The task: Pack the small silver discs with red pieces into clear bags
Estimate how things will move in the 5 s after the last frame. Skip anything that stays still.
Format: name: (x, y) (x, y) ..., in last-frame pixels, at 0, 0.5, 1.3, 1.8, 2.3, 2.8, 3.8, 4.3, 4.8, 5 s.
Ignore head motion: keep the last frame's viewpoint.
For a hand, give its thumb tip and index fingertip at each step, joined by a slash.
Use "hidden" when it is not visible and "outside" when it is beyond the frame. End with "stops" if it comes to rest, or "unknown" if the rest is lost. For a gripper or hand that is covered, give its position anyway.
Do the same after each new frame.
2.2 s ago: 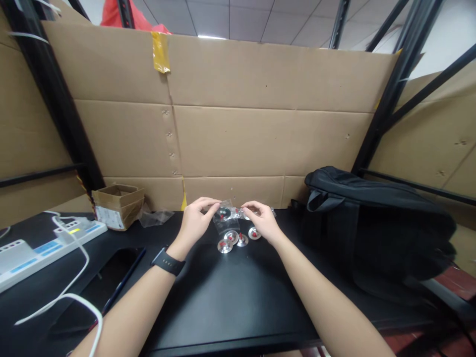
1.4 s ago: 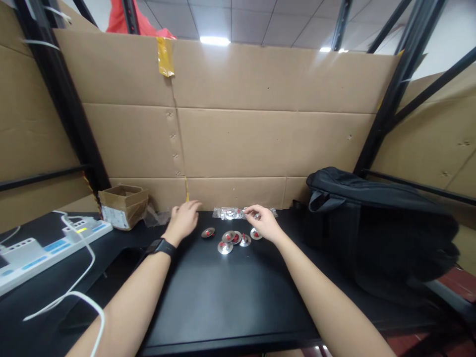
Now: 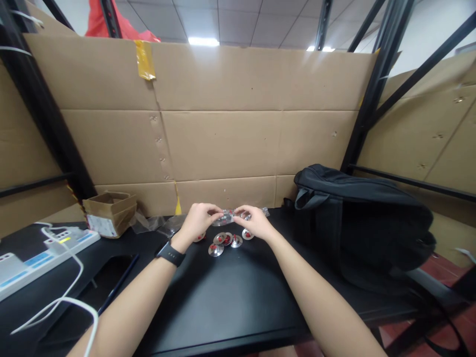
clear plastic bag: (225, 218) (216, 214) (166, 226) (166, 226) hidden hidden hidden hidden hidden hidden
clear plastic bag: (217, 215) (217, 215) (217, 215) (217, 215) (222, 215) (180, 224) hidden hidden hidden hidden
clear plastic bag: hidden hidden (229, 214) (229, 214) (229, 214) (229, 214) (230, 212) (215, 210) (217, 215) (220, 216)
left hand: (223, 214)/(224, 215) (210, 202)/(212, 204) (205, 221)/(213, 213) (213, 219)/(211, 217) (212, 204)/(215, 205) (195, 188)/(199, 186) (225, 210)/(225, 213) (216, 198)/(218, 200) (217, 197)/(219, 194) (221, 197)/(221, 195)
right hand: (235, 219)/(234, 215) (242, 225)/(232, 212) (246, 221)/(238, 215) (243, 223)/(235, 218) (244, 221)/(236, 218) (247, 218)/(240, 215) (253, 213)/(248, 211) (252, 216)/(246, 214) (247, 219)/(243, 217) (234, 220)/(231, 217)

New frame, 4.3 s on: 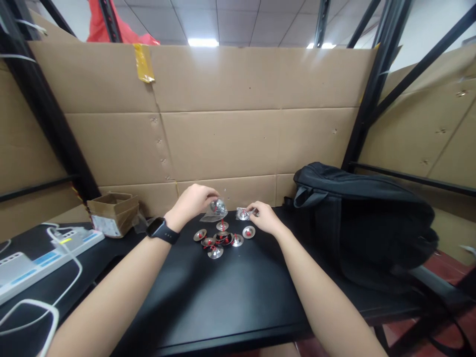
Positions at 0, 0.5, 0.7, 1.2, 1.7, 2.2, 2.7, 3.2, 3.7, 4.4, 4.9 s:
clear plastic bag: (215, 209) (217, 214) (220, 215) (185, 213) (165, 219) (165, 219) hidden hidden hidden hidden hidden
clear plastic bag: (242, 213) (242, 213) (242, 213) (242, 213) (242, 213) (253, 211) (222, 205) (204, 209) (208, 213) (207, 210) (180, 223)
clear plastic bag: hidden hidden (264, 211) (264, 211) (264, 211) (263, 212) (250, 210) (231, 208) (232, 215) (234, 209) (217, 201)
left hand: (216, 197)/(218, 199) (217, 196)/(219, 194) (221, 196)/(221, 194) (191, 196)/(193, 196) (203, 211)/(205, 211) (243, 216)/(244, 216) (220, 201)/(224, 202) (206, 203)/(210, 204) (209, 207)/(210, 205) (213, 204)/(212, 202) (178, 197)/(179, 193)
right hand: (252, 215)/(246, 213) (247, 218)/(243, 216) (233, 218)/(231, 216) (250, 217)/(244, 211) (251, 217)/(244, 214) (263, 215)/(256, 208) (263, 210)/(261, 211) (237, 202)/(237, 204) (238, 209)/(238, 209) (238, 201)/(238, 203) (221, 198)/(218, 196)

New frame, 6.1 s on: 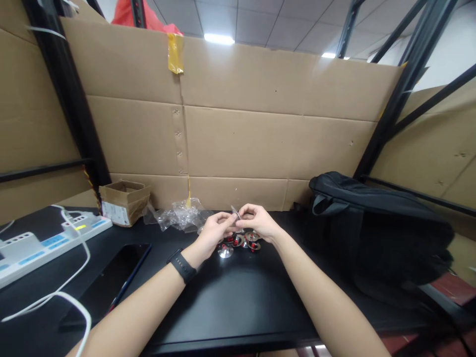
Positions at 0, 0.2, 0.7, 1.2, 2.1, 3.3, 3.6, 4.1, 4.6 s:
clear plastic bag: (236, 215) (237, 219) (238, 220) (239, 224) (267, 207) (191, 209) hidden hidden hidden
left hand: (237, 216)/(235, 219) (240, 221)/(237, 225) (231, 217)/(230, 214) (231, 218)/(233, 219) (210, 225)/(219, 220) (189, 210)/(195, 206) (187, 217)/(193, 205) (224, 231)/(223, 237) (225, 217)/(226, 220)
right hand: (237, 225)/(240, 217) (239, 226)/(242, 222) (242, 217)/(241, 218) (240, 217)/(241, 218) (279, 205)/(279, 201) (244, 223)/(240, 220) (250, 228)/(244, 226) (248, 230)/(242, 230) (227, 232)/(227, 217)

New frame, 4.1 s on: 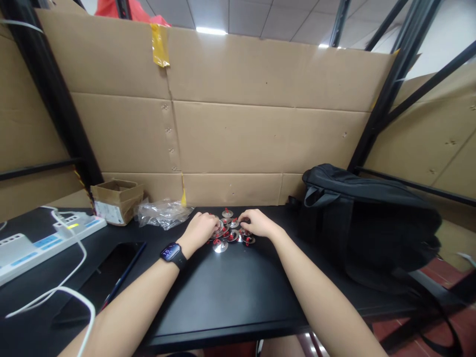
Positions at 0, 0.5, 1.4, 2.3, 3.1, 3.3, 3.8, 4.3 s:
small silver disc: hidden (219, 220) (267, 220) (270, 219) (270, 219) hidden hidden hidden
small silver disc: hidden hidden hidden (224, 218) (227, 216) (244, 205) (266, 217) (265, 211)
red cord loop: hidden hidden hidden (228, 215) (224, 215) (210, 218) (194, 241) (194, 241)
left hand: (219, 226)/(218, 232) (219, 212)/(221, 214) (197, 234)/(193, 235) (224, 221)/(227, 220) (222, 214)/(223, 214) (211, 218)/(211, 219) (196, 231)/(194, 231) (197, 225)/(197, 228)
right hand: (243, 224)/(238, 224) (220, 227)/(221, 211) (264, 220)/(266, 215) (231, 211)/(232, 213) (219, 226)/(221, 209) (238, 214)/(239, 201) (263, 222)/(265, 216) (262, 216)/(261, 210)

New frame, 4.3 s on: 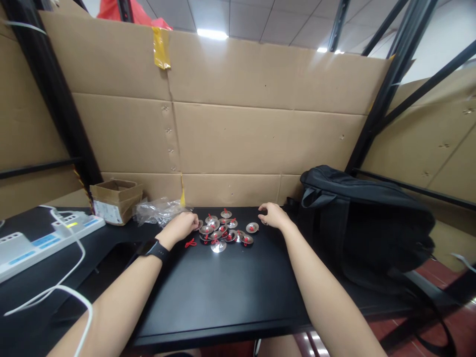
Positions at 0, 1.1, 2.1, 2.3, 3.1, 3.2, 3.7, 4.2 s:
small silver disc: hidden hidden (206, 225) (207, 220) (250, 207) (261, 213) (266, 219) (269, 221)
small silver disc: hidden hidden hidden hidden hidden hidden (214, 232) (222, 224)
left hand: (195, 225)/(195, 228) (192, 230)/(189, 231) (206, 224)/(205, 230) (209, 216)/(210, 218) (195, 219)/(195, 222) (191, 224)/(191, 228) (213, 231)/(216, 233) (219, 220)/(220, 222)
right hand: (260, 216)/(259, 211) (262, 222)/(261, 212) (255, 213)/(252, 207) (237, 217)/(235, 205) (249, 216)/(246, 206) (259, 220)/(257, 211) (264, 223)/(264, 216) (229, 229)/(227, 209)

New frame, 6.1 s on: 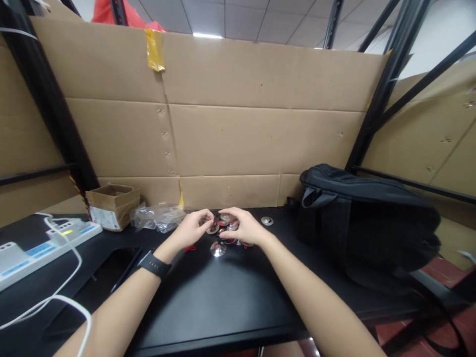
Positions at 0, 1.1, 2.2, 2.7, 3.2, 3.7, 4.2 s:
small silver disc: (214, 226) (268, 216) hidden hidden hidden hidden hidden
small silver disc: hidden (213, 226) (251, 208) (268, 215) (268, 219) stops
small silver disc: hidden hidden (211, 222) (211, 222) (216, 224) (226, 223) (227, 220)
left hand: (215, 221)/(213, 224) (210, 227)/(212, 229) (200, 229)/(200, 231) (206, 224)/(213, 218) (214, 218)/(216, 211) (222, 222)/(224, 215) (220, 220)/(221, 218)
right hand: (224, 234)/(222, 212) (264, 225)/(265, 217) (246, 217)/(246, 208) (262, 224)/(264, 217) (231, 228)/(231, 212) (220, 238)/(218, 214) (220, 232)/(221, 212)

